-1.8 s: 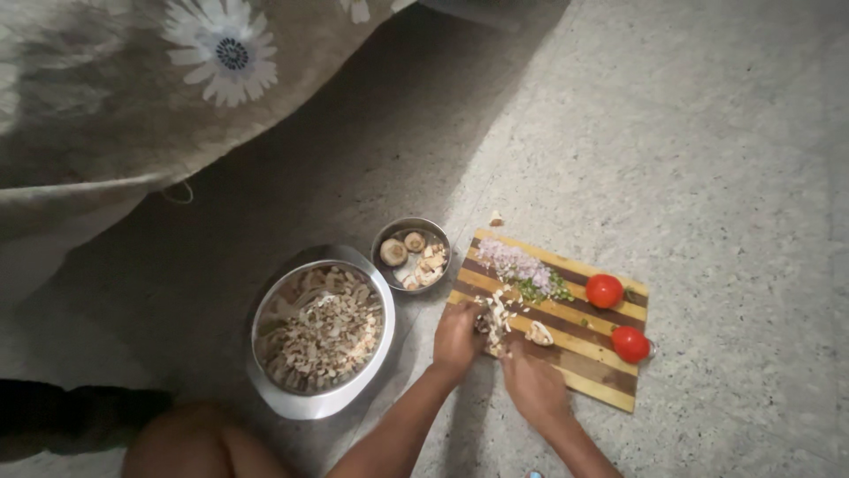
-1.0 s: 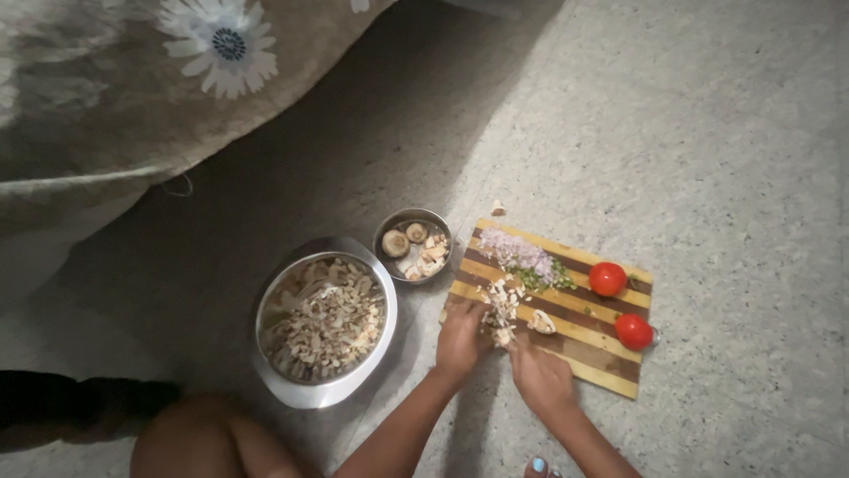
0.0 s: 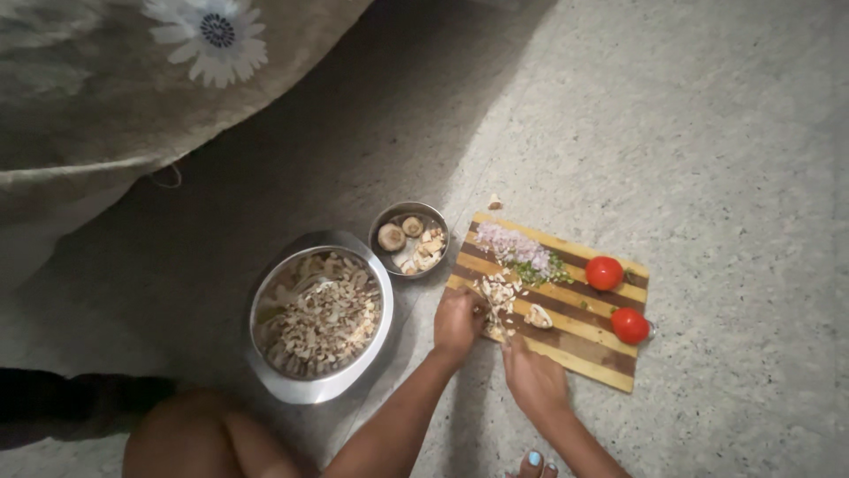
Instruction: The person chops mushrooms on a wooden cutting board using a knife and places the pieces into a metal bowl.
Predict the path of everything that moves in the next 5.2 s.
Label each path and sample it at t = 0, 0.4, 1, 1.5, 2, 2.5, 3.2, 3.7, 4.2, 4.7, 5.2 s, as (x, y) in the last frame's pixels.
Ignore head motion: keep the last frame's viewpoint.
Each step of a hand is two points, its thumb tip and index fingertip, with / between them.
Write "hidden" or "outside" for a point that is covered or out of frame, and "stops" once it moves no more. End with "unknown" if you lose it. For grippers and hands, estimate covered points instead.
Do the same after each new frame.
orange-handled knife: (505, 335) (519, 330) (505, 331) (511, 329) (520, 326) (513, 326) (516, 321) (516, 332) (506, 331) (515, 332) (522, 327)
left hand: (480, 318)/(484, 310) (477, 321)/(483, 303) (480, 305)/(485, 299) (475, 300)/(479, 288) (482, 306)/(492, 296) (480, 307)/(485, 295) (482, 304)/(488, 275) (482, 314)/(486, 263) (474, 308)/(484, 295) (478, 311)/(494, 292) (486, 308)/(500, 293)
right hand: (503, 347)/(514, 344) (517, 336)/(528, 336) (505, 340)/(519, 341) (508, 333)/(520, 335) (516, 334)/(528, 332) (512, 340)/(525, 334) (513, 331)/(527, 333) (511, 340)/(525, 336) (502, 342)/(515, 343) (512, 343)/(525, 341) (522, 340)/(537, 332)

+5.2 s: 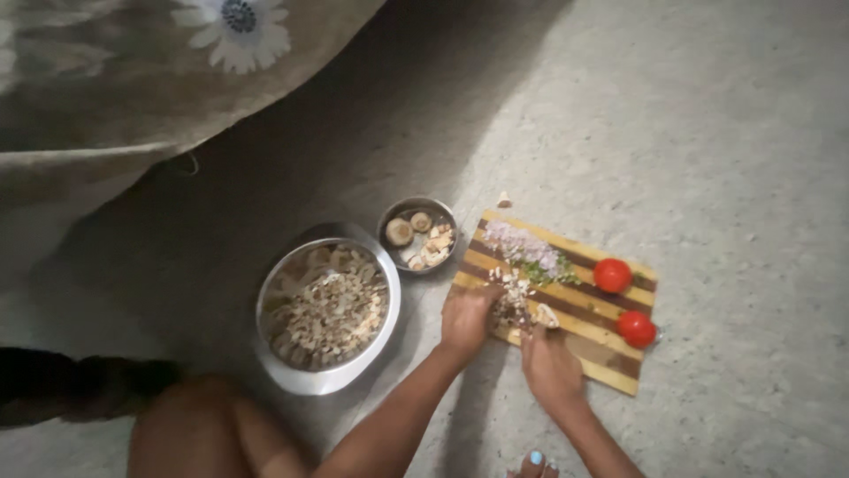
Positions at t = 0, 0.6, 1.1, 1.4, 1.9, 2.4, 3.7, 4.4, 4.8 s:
orange-handled knife: (525, 325) (533, 340) (538, 333) (555, 329) (579, 331) (575, 334) (587, 332) (568, 342) (558, 329)
left hand: (491, 305)/(505, 291) (497, 325)/(525, 281) (500, 320)/(531, 306) (487, 316)/(507, 275) (522, 317)/(525, 287) (542, 321)/(544, 302) (546, 335)/(553, 318) (549, 327)/(553, 306) (537, 319)/(551, 308)
right hand: (525, 338)/(541, 331) (524, 342)/(525, 352) (538, 342)/(544, 329) (564, 346)/(571, 339) (574, 342)/(582, 346) (574, 346)/(586, 348) (580, 338)/(586, 344) (566, 354)/(570, 359) (558, 339)/(564, 339)

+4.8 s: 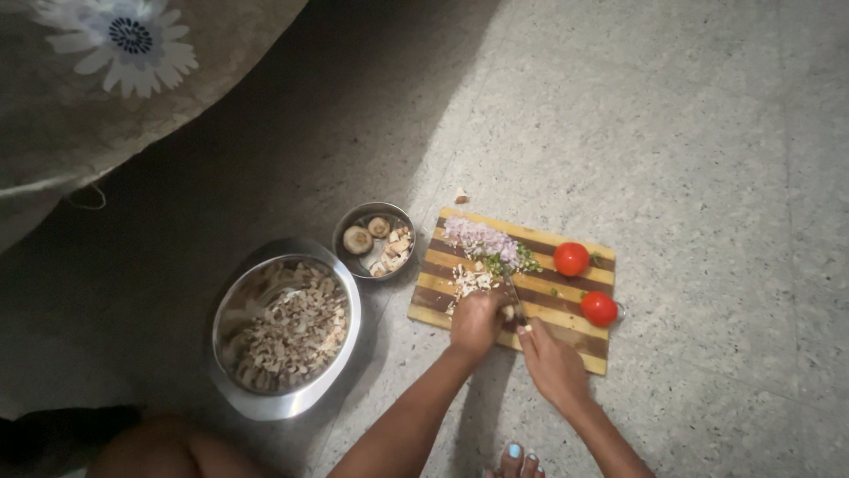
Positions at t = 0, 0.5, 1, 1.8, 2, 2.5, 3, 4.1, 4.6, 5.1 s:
orange-handled knife: (523, 321) (522, 328) (531, 333) (525, 354) (522, 337) (523, 328) (518, 324) (514, 328) (515, 327) (514, 336)
right hand: (522, 332)/(529, 330) (519, 342)/(529, 336) (529, 346)/(535, 344) (525, 372)/(534, 370) (521, 347)/(530, 350) (519, 339)/(529, 345) (516, 334)/(526, 336) (513, 344)/(522, 344) (512, 338)/(523, 338) (512, 351)/(522, 346)

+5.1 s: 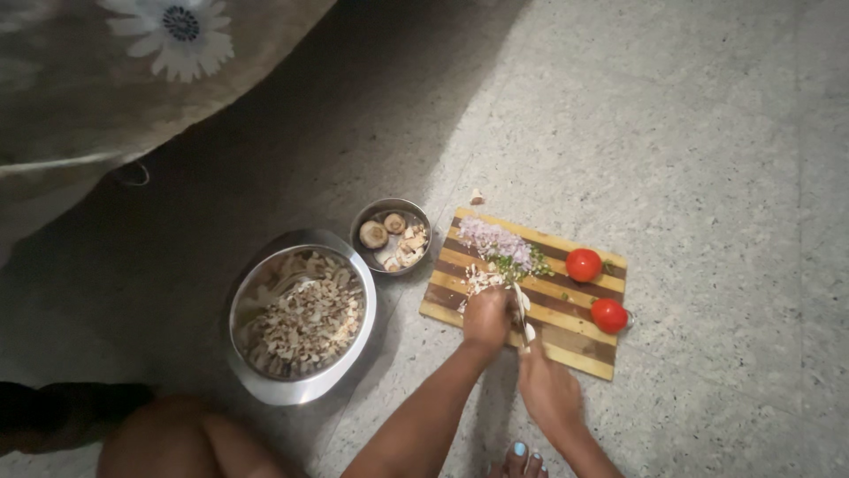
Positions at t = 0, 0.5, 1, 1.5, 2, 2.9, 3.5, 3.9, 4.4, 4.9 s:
orange-handled knife: (525, 337) (524, 338) (538, 348) (527, 336) (528, 338) (524, 340) (541, 351) (551, 339) (534, 346) (528, 346)
left hand: (506, 309)/(513, 306) (505, 311)/(513, 307) (508, 310)/(513, 308) (505, 310)/(514, 308) (507, 310)/(513, 309) (507, 313)/(514, 308) (510, 313)/(522, 311) (517, 325)/(531, 309) (514, 315)/(523, 309) (504, 316)/(518, 307)
right hand: (523, 352)/(533, 348) (522, 351)/(532, 348) (535, 366)/(543, 366) (525, 352)/(534, 346) (525, 350)/(533, 343) (522, 354)/(532, 354) (536, 362)/(541, 361) (549, 351)/(549, 357) (529, 364)/(534, 365) (526, 359)/(533, 353)

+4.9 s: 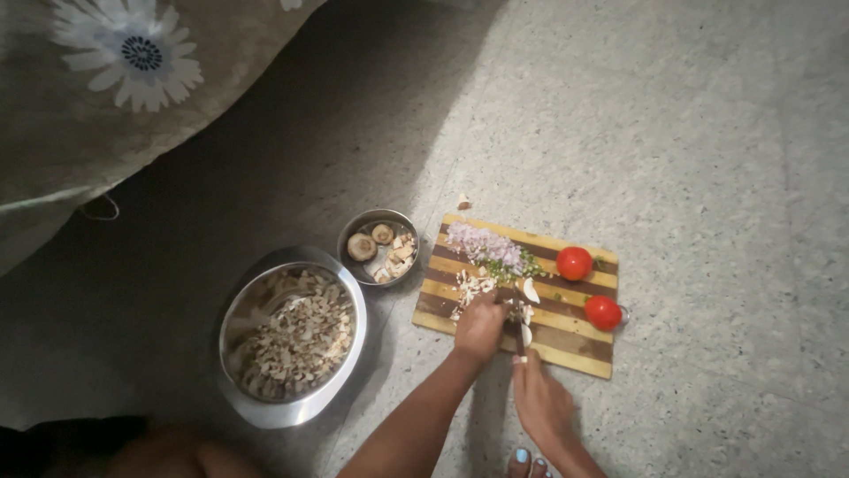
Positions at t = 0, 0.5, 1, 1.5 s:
left hand: (495, 319)/(509, 309) (494, 313)/(506, 310) (490, 313)/(493, 313) (486, 311)/(491, 308)

